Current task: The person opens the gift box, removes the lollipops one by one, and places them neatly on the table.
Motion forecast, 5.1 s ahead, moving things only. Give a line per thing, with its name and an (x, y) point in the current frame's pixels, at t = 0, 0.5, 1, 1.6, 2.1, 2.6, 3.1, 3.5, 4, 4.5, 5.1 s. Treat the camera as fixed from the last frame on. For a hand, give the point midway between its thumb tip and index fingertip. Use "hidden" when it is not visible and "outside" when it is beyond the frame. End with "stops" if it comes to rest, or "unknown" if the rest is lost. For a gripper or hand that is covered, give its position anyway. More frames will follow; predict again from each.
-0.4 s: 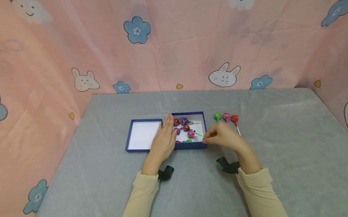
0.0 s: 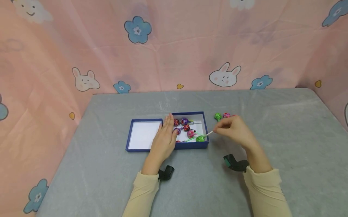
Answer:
green lollipop with white stick: (201, 138) (200, 137) (202, 129) (203, 126) (215, 119) (240, 115) (244, 118) stops
right hand: (218, 131) (224, 140) (220, 144) (220, 143) (228, 137) (248, 133) (254, 134) (254, 135) (253, 134) (253, 131) (242, 126)

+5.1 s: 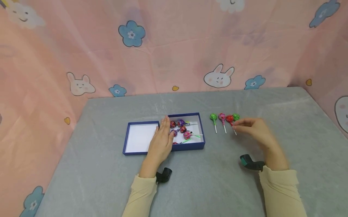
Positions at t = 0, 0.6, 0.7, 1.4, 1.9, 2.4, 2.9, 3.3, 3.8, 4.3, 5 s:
dark red lollipop with green stick: (175, 143) (175, 143) (175, 143) (175, 143) (176, 143) (176, 143) (178, 136) (180, 133) (188, 130) (208, 129) (223, 132)
right hand: (237, 126) (195, 131) (192, 132) (185, 141) (186, 142) (185, 141) (188, 135) (190, 134) (197, 134) (213, 134) (226, 138)

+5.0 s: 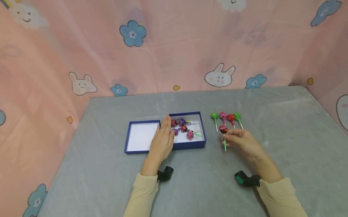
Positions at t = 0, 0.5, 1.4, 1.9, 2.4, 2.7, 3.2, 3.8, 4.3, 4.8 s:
right hand: (227, 137) (228, 138) (227, 138) (228, 137) (227, 134) (220, 130) (207, 129) (205, 129) (206, 129) (201, 131)

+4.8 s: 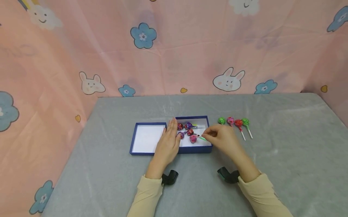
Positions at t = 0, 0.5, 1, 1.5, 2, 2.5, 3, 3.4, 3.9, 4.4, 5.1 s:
pink lollipop with white stick: (194, 139) (188, 137) (187, 137) (189, 133) (203, 128) (208, 130) (210, 130) (223, 126) (244, 130) (242, 135) (238, 137)
right hand: (208, 135) (202, 137) (200, 139) (202, 135) (218, 132) (220, 140) (218, 142) (230, 138) (249, 142) (248, 146) (246, 149)

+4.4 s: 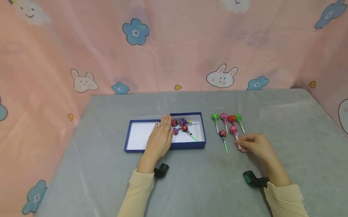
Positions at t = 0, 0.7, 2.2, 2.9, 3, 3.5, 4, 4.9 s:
right hand: (241, 142) (239, 144) (241, 143) (219, 137) (215, 135) (197, 127) (188, 125) (186, 133)

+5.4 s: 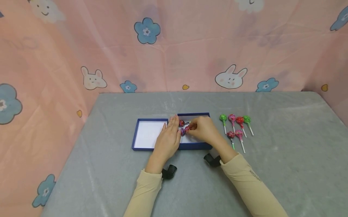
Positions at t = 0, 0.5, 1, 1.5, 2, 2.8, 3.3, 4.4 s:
dark red lollipop with green stick: (189, 128) (194, 123) (201, 122) (218, 119) (233, 119) (249, 122) (253, 127) (251, 134)
right hand: (193, 130) (199, 124) (206, 122) (223, 119) (238, 120) (253, 122) (257, 127) (253, 134)

